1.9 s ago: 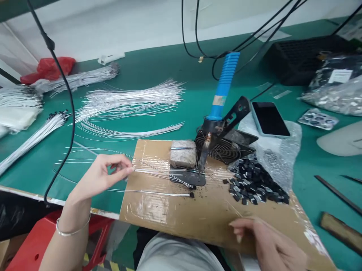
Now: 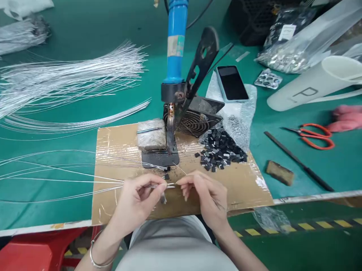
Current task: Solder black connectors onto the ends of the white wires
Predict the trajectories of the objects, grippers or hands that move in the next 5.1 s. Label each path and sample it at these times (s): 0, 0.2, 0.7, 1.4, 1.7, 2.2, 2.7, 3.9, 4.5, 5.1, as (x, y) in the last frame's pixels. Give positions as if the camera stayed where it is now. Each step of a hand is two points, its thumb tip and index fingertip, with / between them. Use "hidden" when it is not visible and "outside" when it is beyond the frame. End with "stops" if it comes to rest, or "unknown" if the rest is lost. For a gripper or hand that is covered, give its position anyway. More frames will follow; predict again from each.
bunch of thin white wires: (96, 179) (97, 178) (90, 182) (91, 182) (92, 181) (93, 181) (93, 182) (92, 189) stops
right hand: (196, 177)/(178, 186) (180, 179)/(172, 183) (173, 181)/(169, 182) (175, 183)/(172, 185) (175, 183)/(173, 188) (177, 180)/(173, 185) (177, 178)/(174, 183) (173, 180)/(172, 180) (175, 181)/(173, 184) (177, 182)/(173, 185)

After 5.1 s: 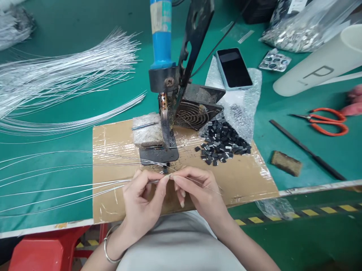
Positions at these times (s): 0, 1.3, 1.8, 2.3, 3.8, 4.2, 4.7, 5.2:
bunch of thin white wires: (85, 190) (80, 195) (74, 197) (92, 186) (89, 178) (91, 177) (93, 176) (95, 174)
small black connector: hidden (209, 157) (198, 161) hidden (170, 177) (171, 176) (174, 177) (173, 171)
thin silver solder wire: (194, 180) (216, 177) (219, 171) (219, 177) (202, 188) (203, 188) (204, 185) (202, 199)
left hand: (164, 179)/(165, 184) (160, 174)/(162, 177) (159, 173)/(162, 177) (165, 180)/(167, 182) (167, 176)/(165, 184) (168, 176)/(166, 183) (169, 174)/(167, 180) (166, 170)/(166, 175)
right hand: (175, 179)/(171, 182) (201, 147)/(200, 150) (199, 157)/(199, 158) (191, 168)/(195, 164) (173, 176)/(168, 176) (173, 176)/(169, 176) (191, 172)/(176, 165) (187, 180)/(188, 186)

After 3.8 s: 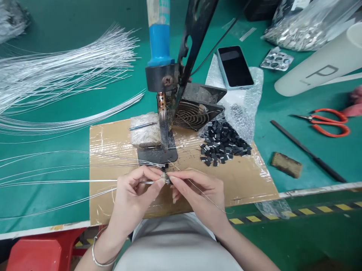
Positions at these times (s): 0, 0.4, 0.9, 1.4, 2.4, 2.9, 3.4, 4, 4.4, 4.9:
bunch of thin white wires: (84, 181) (86, 180) (88, 179) (90, 176) (94, 169) (94, 167) (92, 166) (91, 166) stops
small black connector: (168, 179) (169, 178) (173, 179) (171, 173) (170, 161) (169, 157) (168, 154) stops
thin silver solder wire: (201, 191) (202, 191) (203, 188) (200, 203) (201, 191) (203, 185) (202, 183) (201, 183) stops
left hand: (166, 178)/(163, 187) (166, 178)/(164, 186) (167, 176)/(165, 182) (164, 172)/(165, 177) (164, 162)/(163, 166) (162, 159)/(163, 163) (161, 156)/(161, 159) stops
right hand: (171, 178)/(166, 179) (172, 179)/(167, 179) (190, 175)/(174, 167) (185, 182)/(187, 189) (183, 175)/(190, 186) (182, 170)/(189, 179) (179, 167)/(188, 176) stops

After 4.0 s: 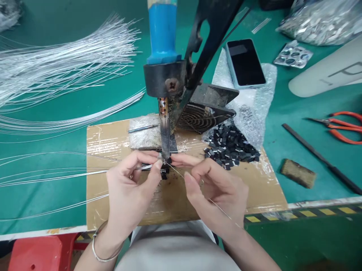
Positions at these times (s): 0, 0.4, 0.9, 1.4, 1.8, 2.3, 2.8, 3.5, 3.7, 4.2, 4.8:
thin silver solder wire: (206, 196) (206, 197) (205, 200) (204, 200) (203, 202) (202, 203) (202, 203) (201, 203) stops
right hand: (181, 177)/(191, 189) (180, 177)/(188, 188) (181, 177)/(188, 189) (181, 178)/(188, 190) (181, 179)/(188, 191) (180, 180)/(186, 191) (179, 179)/(185, 190) (180, 178)/(186, 191) (180, 178)/(185, 190) stops

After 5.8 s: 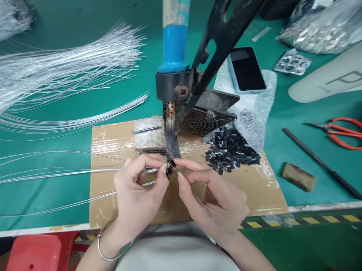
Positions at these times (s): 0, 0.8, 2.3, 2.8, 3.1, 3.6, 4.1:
bunch of thin white wires: (86, 172) (86, 173) (52, 208) stops
bunch of thin white wires: hidden hidden hidden (75, 123) (20, 135) (78, 205) (83, 204)
small black connector: (173, 164) (173, 164) hidden hidden (171, 191) stops
thin silver solder wire: (200, 202) (199, 201) hidden hidden hidden (203, 211) (215, 203)
left hand: (163, 167)/(166, 171) (162, 168)/(166, 172) (113, 131)/(118, 133) (86, 111)/(90, 112) (27, 130)/(42, 139) (107, 203)/(104, 212) (114, 200)/(113, 207)

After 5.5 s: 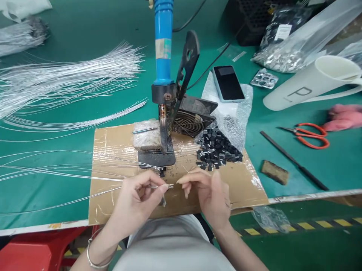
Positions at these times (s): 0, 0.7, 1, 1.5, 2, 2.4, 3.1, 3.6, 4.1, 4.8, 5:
bunch of thin white wires: (90, 178) (91, 176) (90, 177) (90, 177) (89, 176) (89, 177) (89, 186) (88, 191) (89, 190) (90, 187) (90, 183)
thin silver solder wire: (198, 181) (192, 187) (192, 185) (192, 183) (191, 183) (190, 182) (190, 181) (190, 181) (190, 181) (191, 180) (192, 178)
left hand: (164, 184)/(161, 193) (164, 180)/(163, 188) (164, 181)/(162, 189) (164, 181)/(162, 191) (162, 180)/(160, 189) (161, 180)/(161, 186) (163, 179)/(163, 186) (161, 176)/(160, 183) (161, 178)/(162, 183) (162, 180)/(162, 187) (162, 181)/(162, 187)
right hand: (208, 173)/(178, 186) (173, 180)/(166, 181) (171, 181)/(167, 182) (173, 180)/(170, 185) (173, 179)/(166, 183) (171, 177)/(168, 183) (173, 175)/(170, 181) (174, 174)/(166, 174) (168, 178)/(166, 179) (172, 178)/(170, 182) (171, 179)/(172, 185)

